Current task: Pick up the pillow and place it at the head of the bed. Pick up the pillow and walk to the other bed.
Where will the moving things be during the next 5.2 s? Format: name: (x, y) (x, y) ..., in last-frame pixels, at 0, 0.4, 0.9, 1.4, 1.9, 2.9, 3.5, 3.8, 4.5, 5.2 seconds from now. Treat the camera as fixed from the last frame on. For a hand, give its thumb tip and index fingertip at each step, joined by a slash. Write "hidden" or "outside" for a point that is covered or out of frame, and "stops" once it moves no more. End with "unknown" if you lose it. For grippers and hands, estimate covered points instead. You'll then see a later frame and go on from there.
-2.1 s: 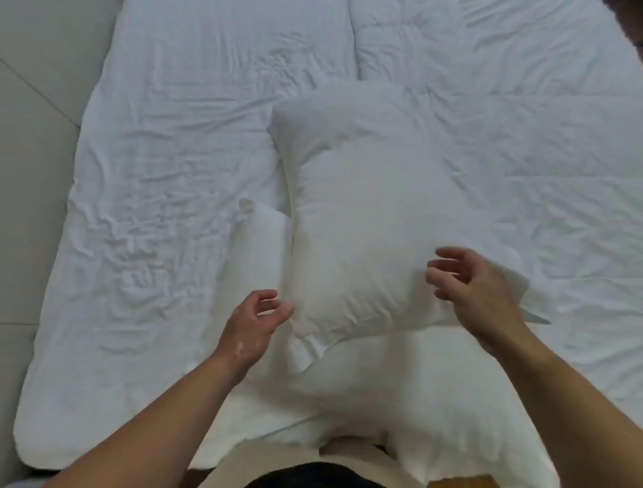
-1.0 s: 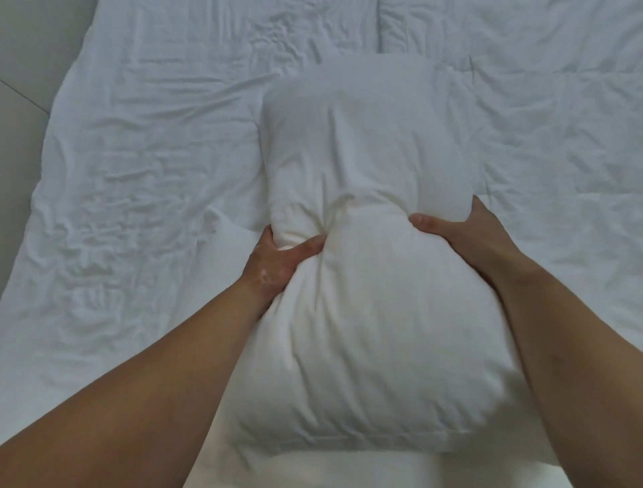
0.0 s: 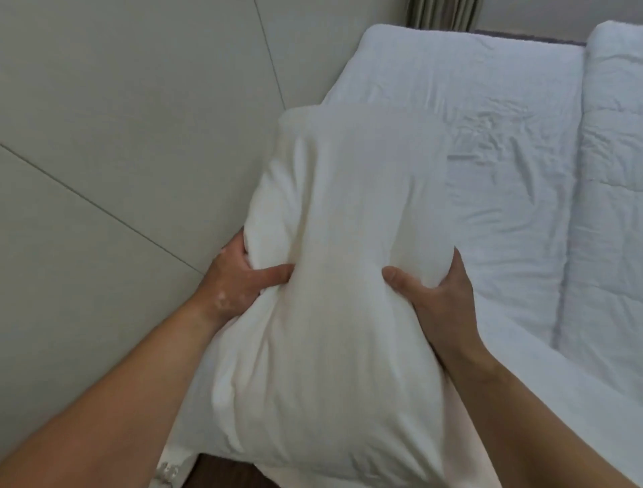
white pillow: (342, 287) (249, 285) (257, 291) (256, 294) (275, 308) (224, 257) (233, 262) (219, 263) (226, 269) (213, 258)
left hand: (305, 275)/(275, 229) (207, 278)/(196, 238) (196, 302)/(182, 271) (149, 316)/(161, 305) (176, 323)/(166, 317) (115, 284)/(98, 285) (124, 286)/(102, 291) (94, 288)/(68, 291) (117, 307)/(83, 298) (301, 393)/(290, 356)
right hand: (383, 274)/(417, 242) (271, 303)/(298, 277) (268, 302)/(291, 305) (214, 233)/(206, 213) (230, 246)/(221, 221) (203, 169)/(204, 151) (232, 170)/(217, 149) (215, 163)/(209, 145) (220, 163)/(198, 142) (380, 348)/(385, 317)

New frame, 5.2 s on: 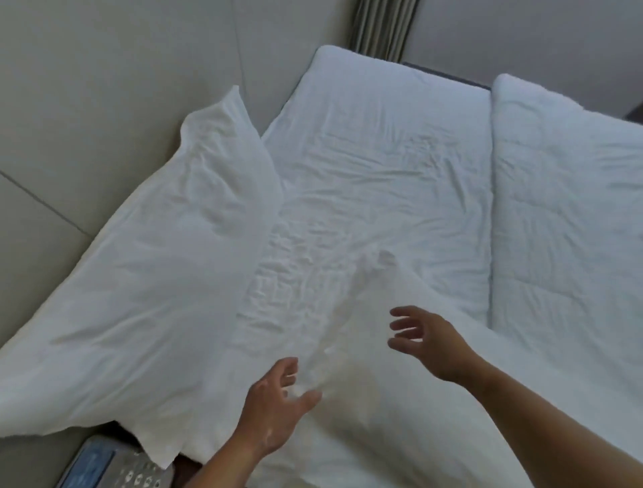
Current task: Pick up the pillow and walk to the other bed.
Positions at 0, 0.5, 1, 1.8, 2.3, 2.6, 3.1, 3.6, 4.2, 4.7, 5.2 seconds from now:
white pillow: (452, 402) (452, 402) (469, 429) (462, 427) (499, 391) (550, 399) outside outside outside outside outside
left hand: (319, 397)/(297, 363) (409, 475)/(380, 448) (465, 460)/(453, 475) (491, 448)/(458, 447) (532, 421)/(496, 407) (627, 385)/(551, 358) outside outside unknown
right hand: (388, 347)/(387, 318) (503, 454)/(504, 431) (510, 381)/(514, 354) (501, 372)/(500, 370) outside/(607, 396) outside outside outside unknown

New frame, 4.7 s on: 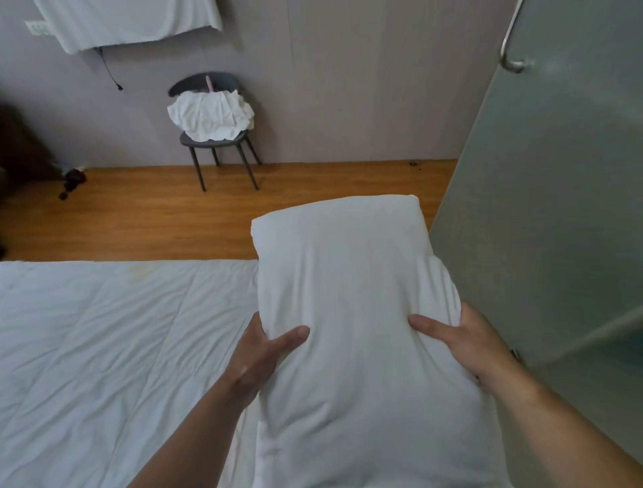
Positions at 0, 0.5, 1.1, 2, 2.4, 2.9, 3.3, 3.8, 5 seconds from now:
white pillow: (360, 342) (351, 201) (316, 130) (204, 89) (138, 96) (51, 100) outside outside outside
left hand: (312, 330)/(297, 302) (320, 192)/(306, 191) (290, 118)/(278, 130) (188, 84)/(172, 100) (120, 91)/(104, 114) (36, 103)/(18, 114) outside outside outside
right hand: (409, 324)/(420, 297) (375, 183)/(383, 175) (334, 113)/(340, 110) (207, 67)/(206, 79) (136, 73)/(136, 85) (46, 78)/(50, 89) outside outside outside

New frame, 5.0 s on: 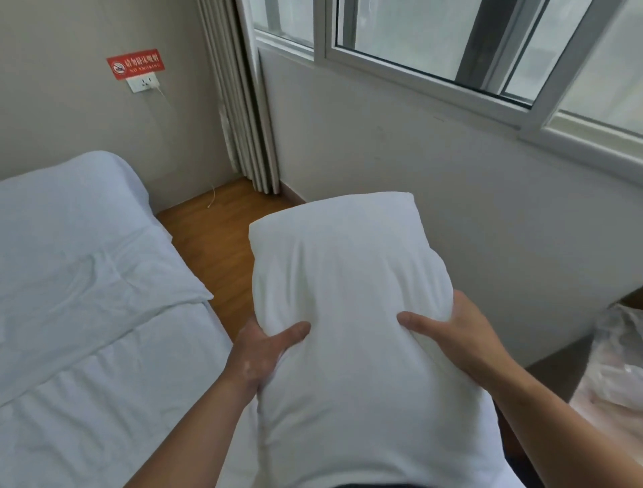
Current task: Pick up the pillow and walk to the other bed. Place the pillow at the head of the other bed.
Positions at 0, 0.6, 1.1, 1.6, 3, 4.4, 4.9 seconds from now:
white pillow: (360, 332) (302, 205) (248, 160) (190, 119) (38, 106) (28, 162) (38, 167)
left hand: (311, 323)/(287, 302) (271, 198)/(248, 216) (222, 157)/(206, 173) (165, 117)/(155, 130) (19, 103)/(10, 128) (14, 159)/(18, 188) outside
right hand: (399, 320)/(409, 298) (320, 184)/(324, 179) (261, 139)/(268, 142) (201, 101)/(210, 105) (31, 90)/(33, 93) (34, 150)/(37, 156) (49, 138)/(57, 153)

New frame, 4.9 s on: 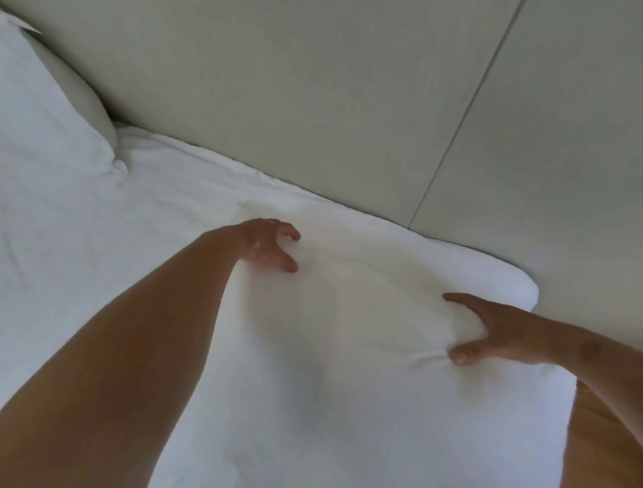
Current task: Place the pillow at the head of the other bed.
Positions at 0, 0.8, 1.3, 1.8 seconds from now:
white pillow: (357, 367) (363, 377) (387, 226) (375, 226)
left hand: (296, 270)/(297, 240) (249, 260)/(240, 235) (245, 110)/(219, 84) (229, 110)/(223, 81)
right hand: (458, 364)/(435, 295) (486, 374)/(509, 354) (544, 220)/(581, 157) (556, 264)/(599, 188)

